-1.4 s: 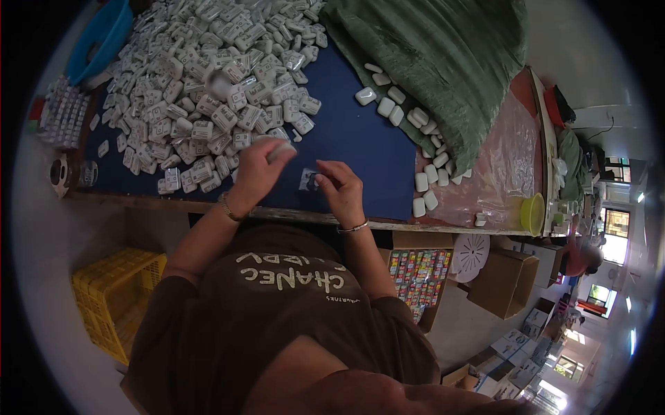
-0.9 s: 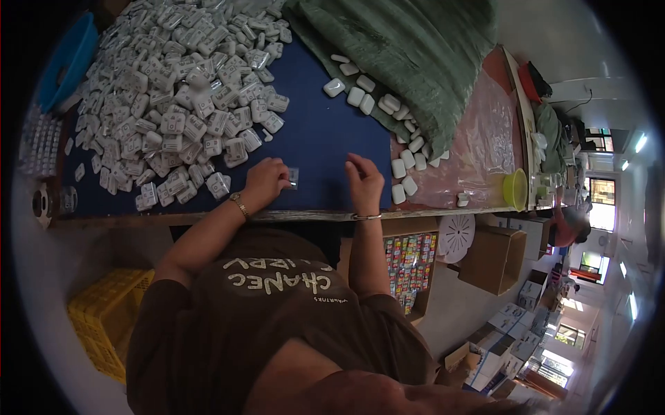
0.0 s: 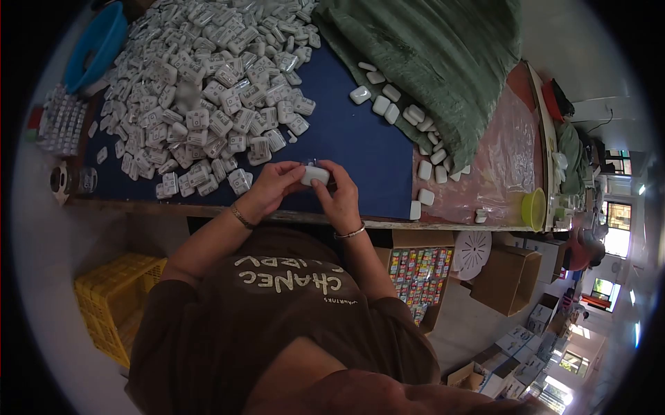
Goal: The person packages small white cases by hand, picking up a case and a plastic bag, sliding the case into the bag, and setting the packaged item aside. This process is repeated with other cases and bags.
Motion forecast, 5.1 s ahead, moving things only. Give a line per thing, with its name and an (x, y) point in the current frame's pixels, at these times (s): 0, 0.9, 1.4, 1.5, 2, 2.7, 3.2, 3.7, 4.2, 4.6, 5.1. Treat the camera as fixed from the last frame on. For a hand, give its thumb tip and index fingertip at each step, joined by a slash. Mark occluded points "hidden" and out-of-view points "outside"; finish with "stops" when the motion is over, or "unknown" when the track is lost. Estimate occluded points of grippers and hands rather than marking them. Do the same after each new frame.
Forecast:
small white case: (316, 176) (322, 160) (306, 167) (301, 169) (287, 173) (239, 142) hidden hidden hidden hidden hidden
small clear plastic bag: (309, 166) (304, 177) (300, 176) (298, 177) (293, 176) (250, 142) hidden hidden hidden hidden hidden
small white case: (392, 113) (392, 113) (392, 113) (392, 113) (392, 113) (392, 113) (391, 113) (324, 173) (325, 170) (330, 162) (322, 171)
small clear plastic bag: hidden hidden hidden hidden hidden (299, 180) (312, 180) (304, 176) (306, 171) (310, 173) (313, 174)
left hand: (299, 166)/(307, 168) (299, 175)/(297, 173) (297, 176)/(296, 172) (296, 176)/(296, 170) (294, 173)/(299, 174) (259, 135)/(254, 123) (308, 189)/(302, 183) (300, 167)/(302, 172) (298, 165)/(303, 166) (302, 172)/(304, 170) (308, 179)/(309, 168)
right hand: (314, 181)/(320, 165) (329, 164)/(334, 148) (318, 169)/(324, 154) (315, 170)/(321, 156) (303, 177)/(305, 161) (310, 173)/(311, 161) (394, 111)/(405, 105) (326, 171)/(326, 160) (329, 172)/(334, 160) (335, 164)/(340, 151) (326, 171)/(335, 162)

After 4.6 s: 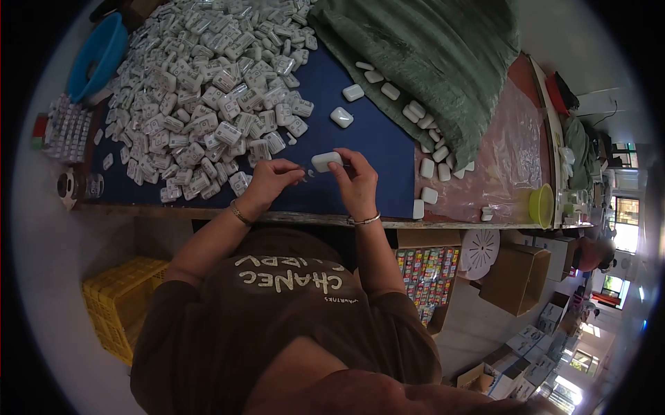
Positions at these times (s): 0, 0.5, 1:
small white case: (326, 162) (320, 171) (301, 180)
right hand: (331, 164)/(336, 151) (323, 171)/(332, 162) (311, 181)/(312, 168)

